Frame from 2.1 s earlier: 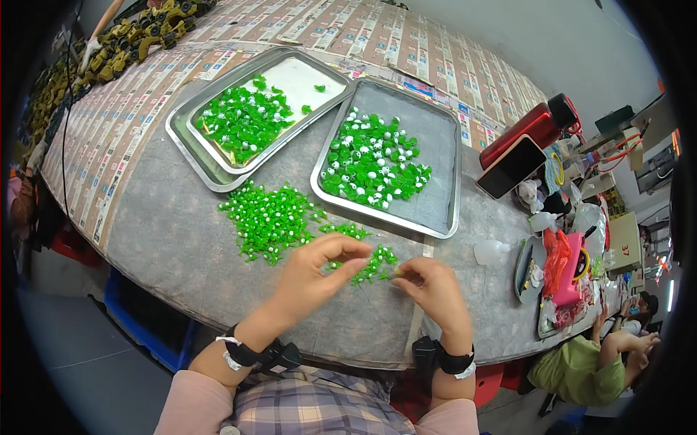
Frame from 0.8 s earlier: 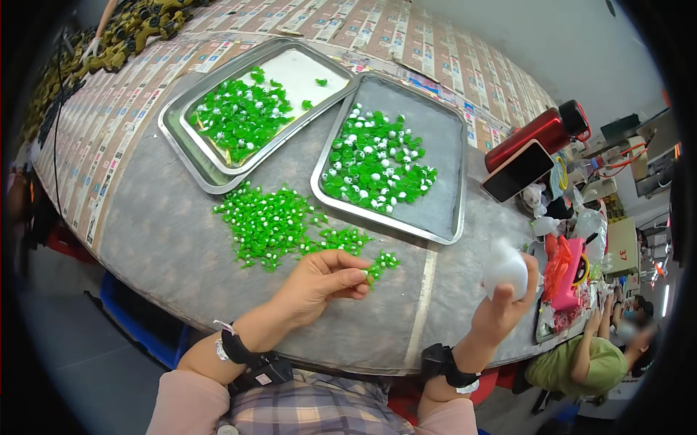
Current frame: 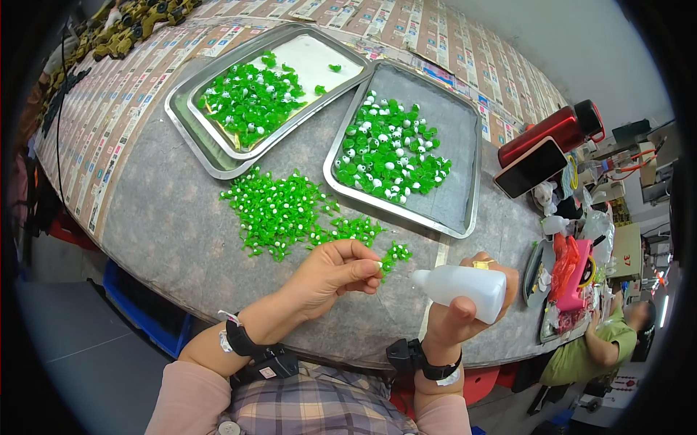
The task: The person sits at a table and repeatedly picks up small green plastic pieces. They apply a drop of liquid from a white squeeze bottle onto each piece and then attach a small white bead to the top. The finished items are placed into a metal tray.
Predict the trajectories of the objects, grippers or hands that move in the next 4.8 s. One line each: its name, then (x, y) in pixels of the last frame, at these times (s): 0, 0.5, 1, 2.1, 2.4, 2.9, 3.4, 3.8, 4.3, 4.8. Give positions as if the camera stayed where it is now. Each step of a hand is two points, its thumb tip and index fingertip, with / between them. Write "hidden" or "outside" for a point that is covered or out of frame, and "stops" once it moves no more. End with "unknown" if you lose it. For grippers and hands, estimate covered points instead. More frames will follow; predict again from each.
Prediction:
white squeeze bottle: (465, 289) (470, 285) (471, 289) (499, 257) stops
small green plastic piece: (382, 266) (381, 266) (382, 265) (374, 255) (376, 250) (381, 268) (378, 259) (381, 257) (380, 259) (380, 266)
white bead with green trim: hidden hidden hidden hidden (397, 191) (391, 269) (386, 256) (396, 260) (395, 263) (389, 266)
left hand: (371, 263)/(375, 263) (371, 261)/(376, 265) (373, 267)/(377, 259) (367, 256)/(368, 251) (369, 252)/(370, 247) (372, 269)/(375, 261) (369, 261)/(372, 254) (369, 258)/(374, 253) (371, 263)/(375, 255) (373, 268)/(374, 262)
right hand: (452, 311)/(479, 272) (468, 306)/(491, 266) (473, 308)/(486, 275) (472, 228)/(480, 220) (402, 197)/(406, 187) (400, 270)/(403, 253) (391, 263)/(395, 246) (402, 266)/(408, 249) (402, 267)/(404, 253) (397, 270)/(398, 255)

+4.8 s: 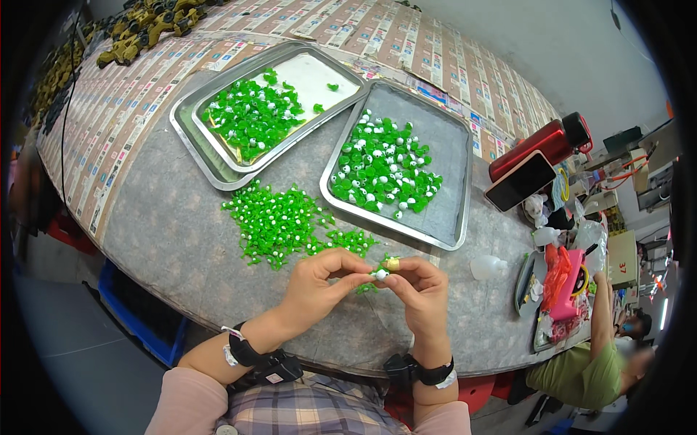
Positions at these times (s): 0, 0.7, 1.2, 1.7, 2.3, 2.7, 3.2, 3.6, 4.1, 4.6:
white squeeze bottle: (487, 266) (487, 266) (487, 266) (487, 266) (487, 266) (499, 263) (452, 292) (440, 289) (451, 288) (447, 292)
small green plastic piece: hidden hidden hidden (374, 286) (372, 276) (372, 275) (363, 272) stops
left hand: (366, 276)/(366, 271) (367, 285)/(363, 278) (367, 282)/(362, 277) (312, 201)/(308, 179) (365, 282)/(373, 272) (359, 275)/(369, 267) (355, 268)/(356, 267) (355, 269)/(357, 268) (356, 267)/(355, 269) (355, 272)/(358, 263)
right hand: (388, 279)/(389, 265) (387, 278)/(379, 267) (385, 276)/(378, 266) (383, 291)/(389, 285) (465, 283)/(479, 280) (486, 262)/(496, 249) (441, 315)/(468, 275) (428, 308)/(459, 273) (455, 301)/(466, 281) (441, 307)/(462, 276)

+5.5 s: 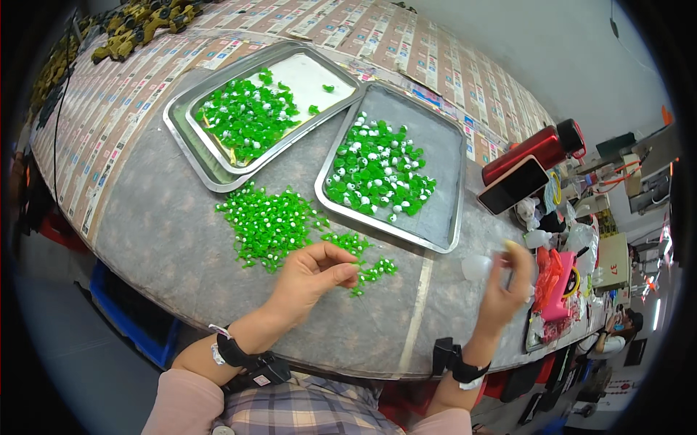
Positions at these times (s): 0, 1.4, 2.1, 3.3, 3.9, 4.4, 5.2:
white squeeze bottle: (477, 268) (477, 268) (477, 268) (477, 268) (477, 268) (494, 277) (440, 294)
small green plastic piece: (359, 264) (365, 275) (364, 282) hidden hidden hidden hidden
small green plastic piece: hidden hidden hidden (388, 281) (367, 263) (368, 277) (365, 276)
left hand: (353, 267)/(352, 262) (356, 274)/(359, 269) (361, 286)/(358, 279) (355, 267)/(360, 251) (357, 264)/(368, 256) (358, 275)/(365, 267) (357, 274)/(359, 271)
right hand: (495, 260)/(508, 246) (377, 282)/(381, 266) (377, 279)/(369, 269) (386, 287)/(389, 282) (512, 265)/(531, 260) (493, 295)/(503, 263) (422, 313)/(457, 275)

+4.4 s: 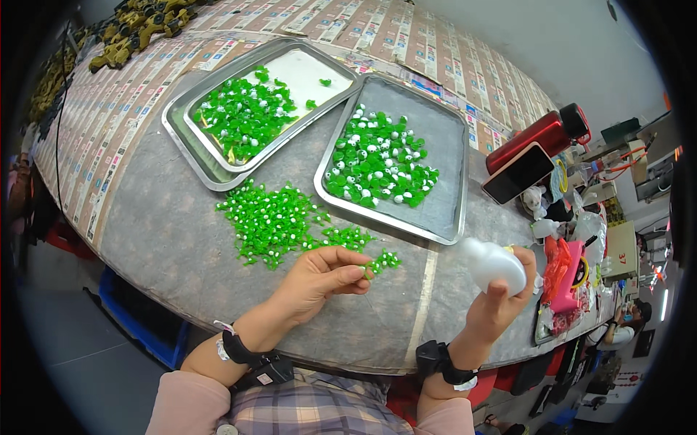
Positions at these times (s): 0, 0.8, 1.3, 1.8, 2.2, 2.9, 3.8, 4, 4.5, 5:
white squeeze bottle: (497, 268) (439, 287) (453, 284) (442, 285) (508, 243) (490, 261) stops
white bead with green trim: hidden hidden hidden hidden hidden (406, 197) (374, 271) (380, 268) (376, 270) (376, 265)
right hand: (495, 287)/(506, 253) (419, 307)/(457, 266) (456, 302)/(472, 271) (443, 298)/(457, 274) (505, 245)/(515, 232) (411, 204)/(414, 195) (376, 280)/(378, 262) (384, 275)/(389, 258) (379, 275)/(380, 259) (384, 266)/(380, 252)

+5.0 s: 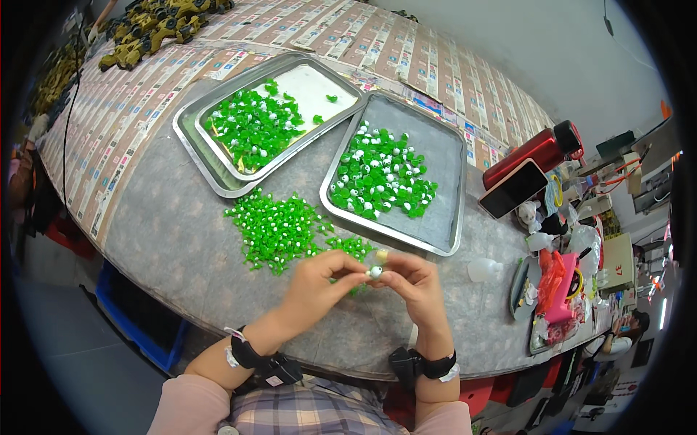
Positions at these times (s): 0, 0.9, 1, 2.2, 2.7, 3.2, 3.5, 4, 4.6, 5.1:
white squeeze bottle: (484, 270) (484, 270) (483, 270) (432, 288) (442, 286) (438, 290) (430, 286) (493, 265) (485, 273) (485, 273)
small green plastic piece: hidden (374, 280) (373, 279) (358, 273) (359, 273) (361, 272) (361, 272) (360, 265) (359, 262) (362, 275)
white bead with green trim: hidden hidden hidden hidden hidden hidden hidden hidden (415, 210) (373, 274)
left hand: (357, 274)/(355, 269) (366, 283)/(370, 277) (364, 281)/(368, 275) (349, 270)/(353, 269) (350, 269)/(351, 270) (353, 275)/(353, 267) (353, 276)/(354, 266) (353, 270)/(352, 263) (351, 266)/(352, 262) (353, 275)/(357, 269)
right hand: (384, 274)/(379, 261) (439, 278)/(449, 271) (462, 271)/(475, 264) (429, 306)/(451, 274) (436, 304)/(462, 269) (446, 306)/(457, 281) (431, 300)/(451, 271) (489, 268)/(499, 256) (421, 219)/(420, 208) (378, 282)/(380, 267)

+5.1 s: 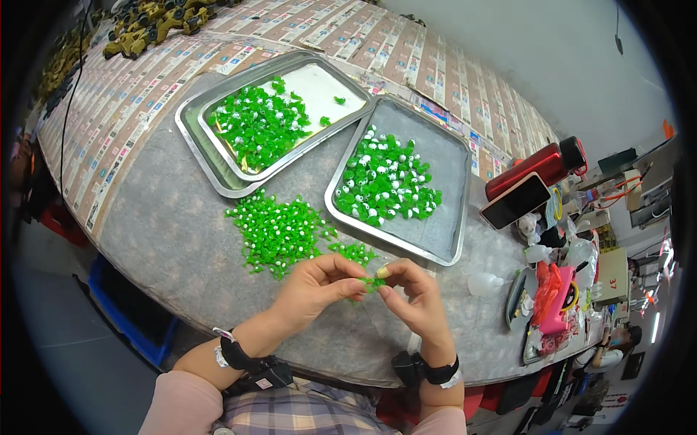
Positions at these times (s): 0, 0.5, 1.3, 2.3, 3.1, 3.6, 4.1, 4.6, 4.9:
white squeeze bottle: (485, 284) (485, 284) (485, 284) (485, 284) (485, 284) (485, 284) (505, 275) (470, 303) (448, 304)
small green plastic piece: (366, 284) (365, 281) (367, 289) (338, 218) hidden hidden hidden hidden hidden
white bead with green trim: (376, 283) (374, 284) (375, 287) (347, 215) hidden hidden hidden hidden hidden
small green plastic piece: hidden hidden hidden hidden (398, 276) (374, 282) (369, 281) (373, 285) hidden
left hand: (357, 283)/(361, 277) (355, 280)/(360, 274) (361, 292)/(361, 283) (330, 223)/(328, 212) (370, 279)/(375, 266) (365, 285)/(369, 278) (360, 279)/(371, 271) (364, 284)/(369, 279) unknown
right hand: (380, 290)/(383, 276) (379, 288)/(379, 271) (379, 292)/(375, 275) (406, 282)/(410, 275) (404, 282)/(409, 274) (501, 285)/(520, 279) (502, 277)/(505, 265) (473, 322)/(484, 284) (443, 326)/(463, 289)

